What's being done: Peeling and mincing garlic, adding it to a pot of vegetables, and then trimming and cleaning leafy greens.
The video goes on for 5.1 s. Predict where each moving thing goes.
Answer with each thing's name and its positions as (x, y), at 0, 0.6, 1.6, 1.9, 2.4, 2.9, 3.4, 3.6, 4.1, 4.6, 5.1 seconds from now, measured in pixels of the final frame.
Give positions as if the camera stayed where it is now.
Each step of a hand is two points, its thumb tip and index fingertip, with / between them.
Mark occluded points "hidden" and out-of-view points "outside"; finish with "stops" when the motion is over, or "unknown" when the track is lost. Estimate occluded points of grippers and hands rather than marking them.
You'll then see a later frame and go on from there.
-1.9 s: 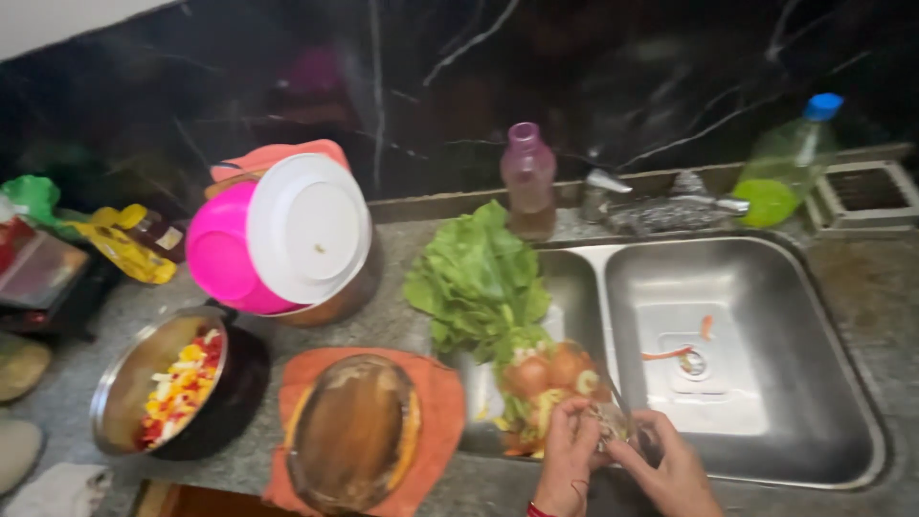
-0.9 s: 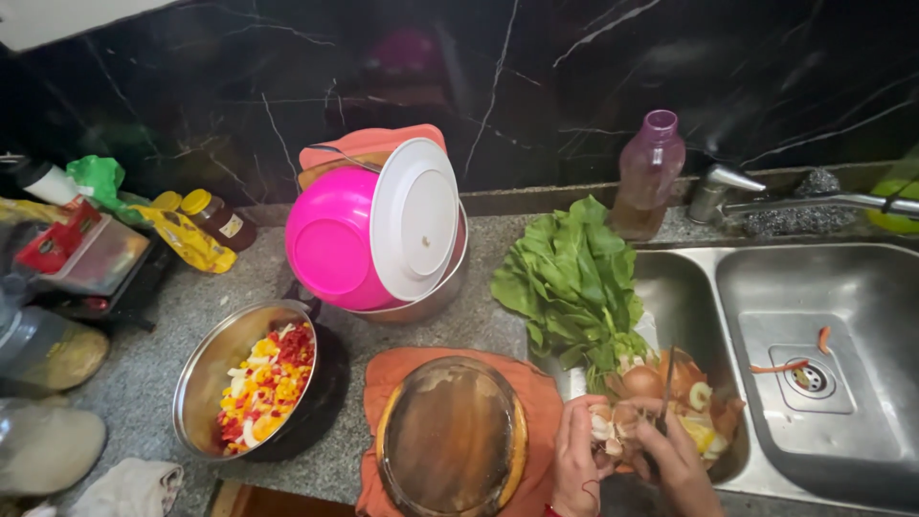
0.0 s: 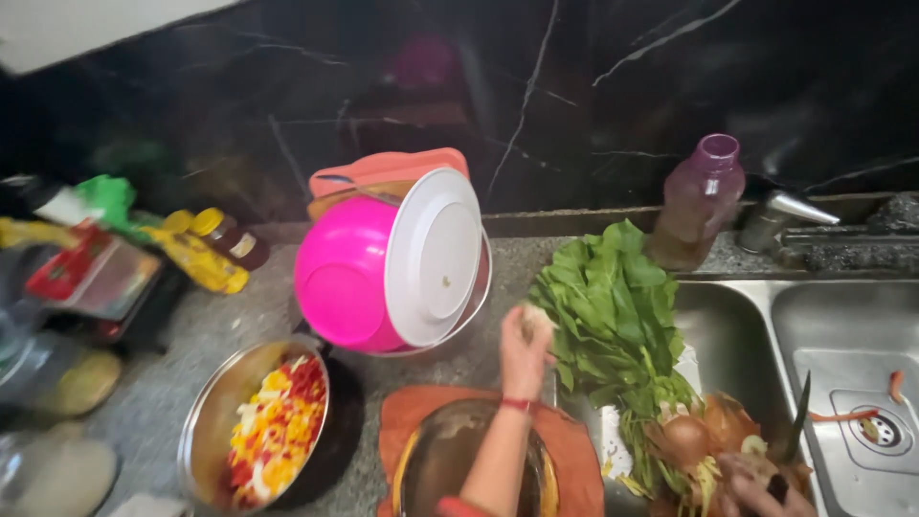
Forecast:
kitchen knife with black handle: (794, 438) (733, 460) (723, 427) (790, 472) (651, 483) (706, 469) (758, 472) (724, 463) (681, 468) (657, 454) (661, 446)
garlic bulb: (536, 320) (567, 316) (544, 271) (526, 260) (497, 242) stops
small garlic clove: hidden hidden hidden hidden hidden hidden hidden outside outside (671, 493) (669, 486)
left hand: (550, 329)/(523, 306) (569, 337)/(573, 307) (549, 281)/(538, 259) (541, 271)/(508, 236) (567, 420)/(602, 423) (653, 460)/(661, 459) (722, 507)/(730, 506) outside/(714, 508) (695, 516)/outside (657, 492)/(661, 491) (661, 493)/(666, 472)
right hand: (735, 484)/(718, 461) (688, 462)/(685, 435) (662, 477)/(660, 459) (703, 516)/(707, 490) (611, 496)/(622, 446) outside/(712, 515) outside/(743, 505) outside/(738, 512) outside (684, 498)/(687, 513) (687, 483)/(667, 497)

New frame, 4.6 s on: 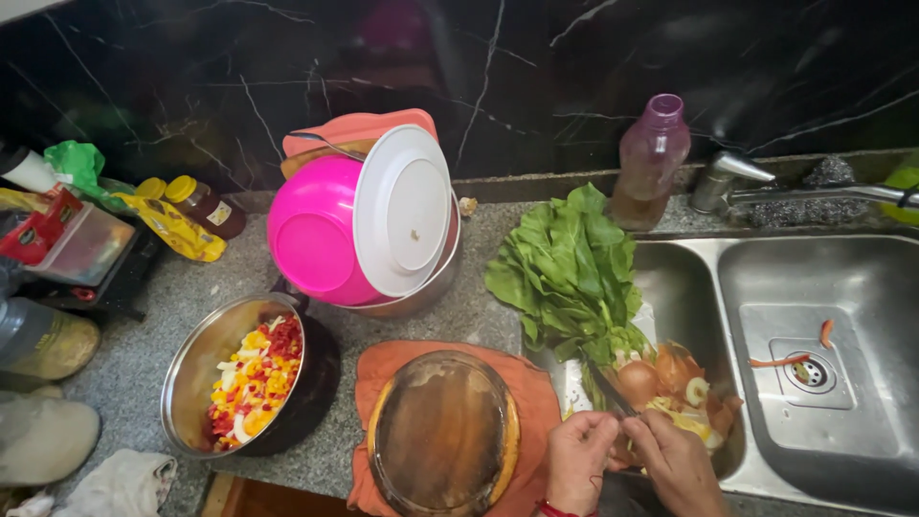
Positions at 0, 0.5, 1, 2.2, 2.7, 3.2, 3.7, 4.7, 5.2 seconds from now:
kitchen knife with black handle: (613, 395) (618, 388) (635, 395) (618, 406) (625, 401) (658, 379) (665, 377) (628, 406) (632, 397)
small garlic clove: (622, 424) (620, 417) (605, 409) (626, 434) (623, 429) (490, 403) (448, 425) stops
left hand: (611, 426)/(615, 425) (613, 424)/(618, 406) (594, 418)/(599, 401) (622, 435)/(619, 425) (628, 448)/(627, 428) (496, 411)/(494, 402) (565, 422)/(579, 391) (628, 443)/(634, 438) (615, 430)/(622, 433)
right hand: (636, 431)/(638, 444) (639, 418)/(622, 433) (651, 427)/(647, 441) (642, 440)/(647, 449) (643, 431)/(650, 437) (664, 418)/(683, 405) (659, 416)/(673, 416) (647, 443)/(633, 468) (653, 429)/(636, 448)

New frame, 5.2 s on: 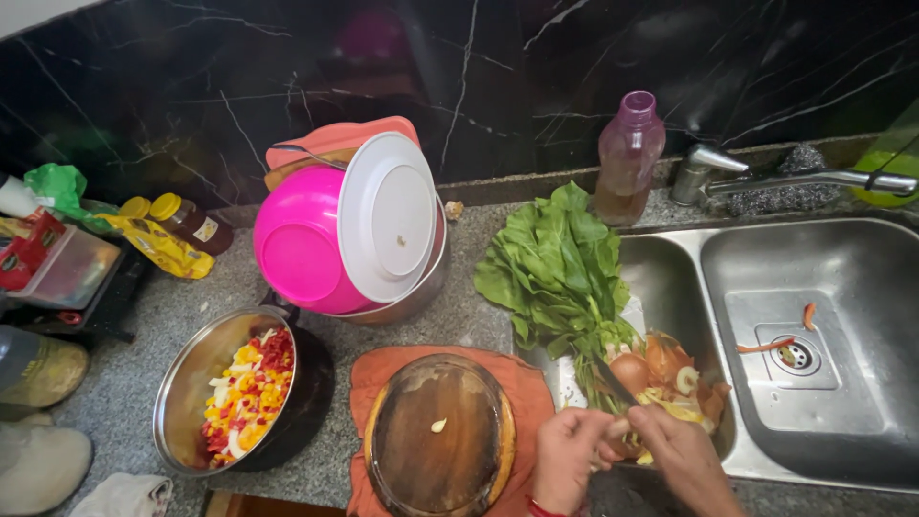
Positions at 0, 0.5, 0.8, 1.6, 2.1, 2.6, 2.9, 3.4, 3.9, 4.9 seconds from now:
kitchen knife with black handle: (617, 388) (658, 379) (614, 399) (619, 389) (608, 396) (650, 371) (646, 367) (628, 389) (630, 388) (620, 382)
small garlic clove: (619, 427) (602, 409) (612, 413) (616, 414) (614, 422) (580, 423) (454, 417) (444, 417) stops
pointed garlic clove: hidden hidden hidden hidden hidden hidden hidden hidden (608, 406) (636, 417)
left hand: (601, 420)/(608, 424) (593, 418)/(596, 397) (603, 420)/(604, 405) (615, 425)/(613, 409) (608, 425)/(606, 411) (587, 438)/(583, 421) (458, 426)/(456, 415) (570, 401)/(572, 371) (607, 401)/(609, 389) (629, 423)/(626, 414)
right hand: (639, 418)/(624, 438) (660, 413)/(655, 412) (620, 434)/(645, 433) (632, 421)/(631, 430) (628, 426)/(623, 445) (642, 401)/(650, 407) (652, 400)/(680, 406) (615, 420)/(631, 427) (621, 429)/(639, 426) (649, 416)/(653, 441)

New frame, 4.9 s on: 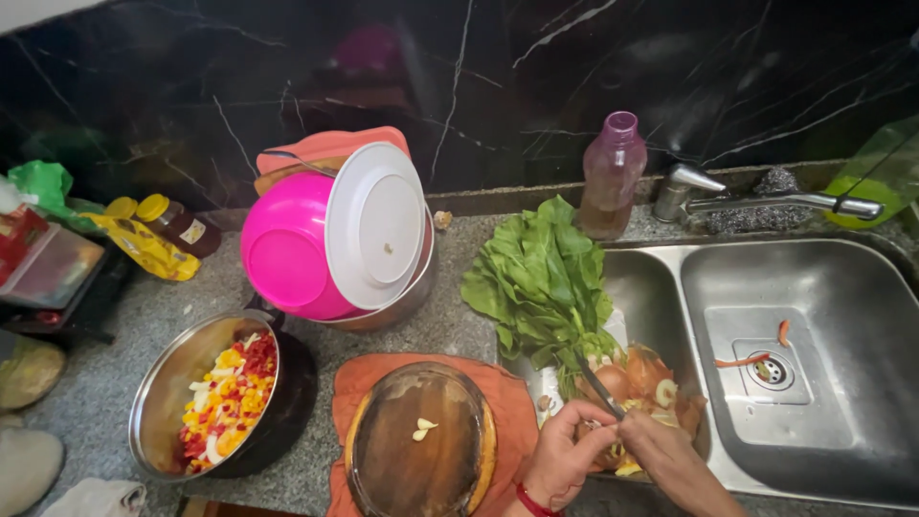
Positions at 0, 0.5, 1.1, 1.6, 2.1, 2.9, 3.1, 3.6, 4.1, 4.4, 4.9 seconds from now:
kitchen knife with black handle: (603, 393) (602, 394) (604, 395) (601, 400) (598, 395) (594, 394) (597, 395) (602, 394) (647, 364) (656, 376) (606, 419)
pointed garlic clove: (617, 428) (610, 422) (604, 422) (590, 410) (600, 415) (600, 422) (597, 422) (600, 428) (570, 426) (449, 433) (443, 436)
left hand: (610, 434)/(607, 425) (607, 430)/(604, 426) (596, 426)/(607, 415) (583, 415)/(583, 400) (594, 424)/(595, 408) (600, 436)/(593, 400) (600, 433)/(594, 413) (596, 440)/(598, 423) (572, 443)/(570, 417) (454, 442)/(445, 427) (544, 426)/(542, 376)
right hand: (630, 428)/(634, 453) (625, 423)/(612, 447) (625, 427)/(637, 433) (606, 426)/(630, 429) (609, 426)/(618, 433) (616, 426)/(603, 441) (619, 427)/(620, 444) (623, 426)/(614, 445) (652, 407)/(666, 386) (652, 400)/(683, 406) (592, 445)/(591, 432)

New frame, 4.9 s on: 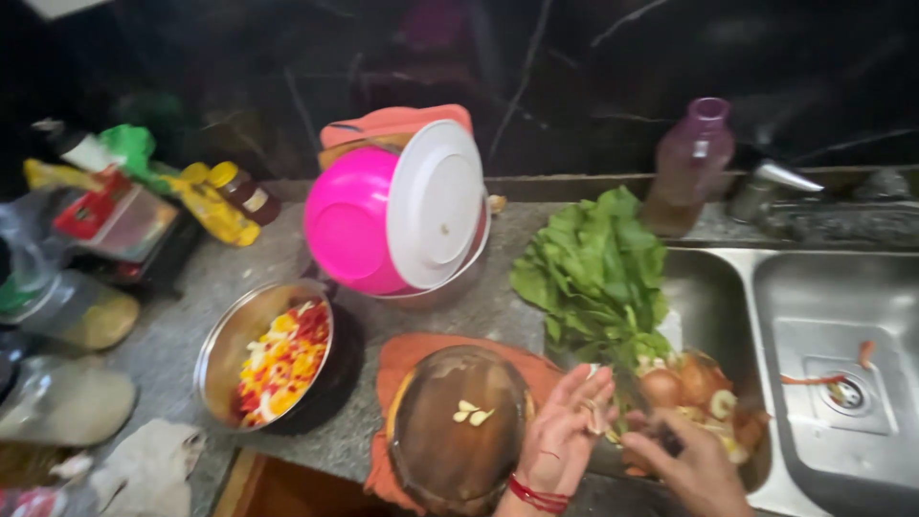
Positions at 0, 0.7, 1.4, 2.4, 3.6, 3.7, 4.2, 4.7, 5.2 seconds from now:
kitchen knife with black handle: (649, 421) (680, 400) (654, 406) (647, 399) (707, 386) (699, 382) (639, 401) (643, 409) (644, 401)
plump garlic clove: hidden (636, 418) (648, 423) (657, 430) (628, 407) (632, 410) (644, 421) (644, 424) (654, 426)
left hand: (585, 420)/(586, 370) (623, 417)/(632, 408) (650, 429)/(643, 414) (654, 435)/(656, 430) (621, 417)/(628, 396) (626, 422)/(631, 402) (637, 427)/(647, 421) (639, 431)/(645, 418) (648, 433)/(647, 427)
right hand: (631, 445)/(631, 432) (650, 444)/(663, 436) (664, 449)/(666, 424) (672, 436)/(664, 456) (692, 420)/(710, 417) (694, 422)/(712, 404) (652, 441)/(678, 441) (657, 438)/(662, 448) (666, 437)/(670, 450)

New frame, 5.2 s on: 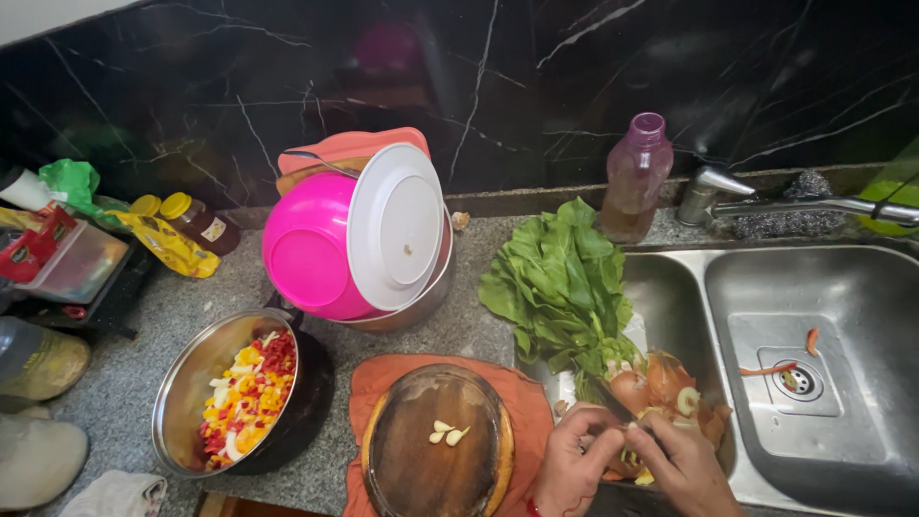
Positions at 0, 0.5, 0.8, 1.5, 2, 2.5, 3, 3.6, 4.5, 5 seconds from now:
kitchen knife with black handle: (613, 405) (658, 394) (645, 363) (628, 383) (632, 411) (615, 409) (609, 412) (618, 407) (593, 409) (595, 409)
plump garlic clove: (623, 429) (608, 432) (562, 430) (451, 454) stops
garlic clove: hidden hidden hidden (527, 418) (608, 423) (621, 439) (618, 437) (612, 430) stops
left hand: (617, 437)/(616, 432) (619, 444)/(604, 427) (563, 436)/(563, 426) (520, 422)/(522, 395) (590, 414)/(605, 393) (610, 443)/(613, 432) (607, 443)/(612, 430) (597, 428)/(606, 415) (597, 437)/(601, 423) (596, 437)/(601, 425)
right hand: (636, 439)/(641, 451) (666, 436)/(642, 423) (676, 387)/(681, 410) (631, 417)/(645, 415) (630, 445)/(632, 425) (637, 442)/(630, 459) (633, 442)/(610, 464) (641, 436)/(643, 448) (617, 446)/(631, 453) (616, 447)/(619, 454)

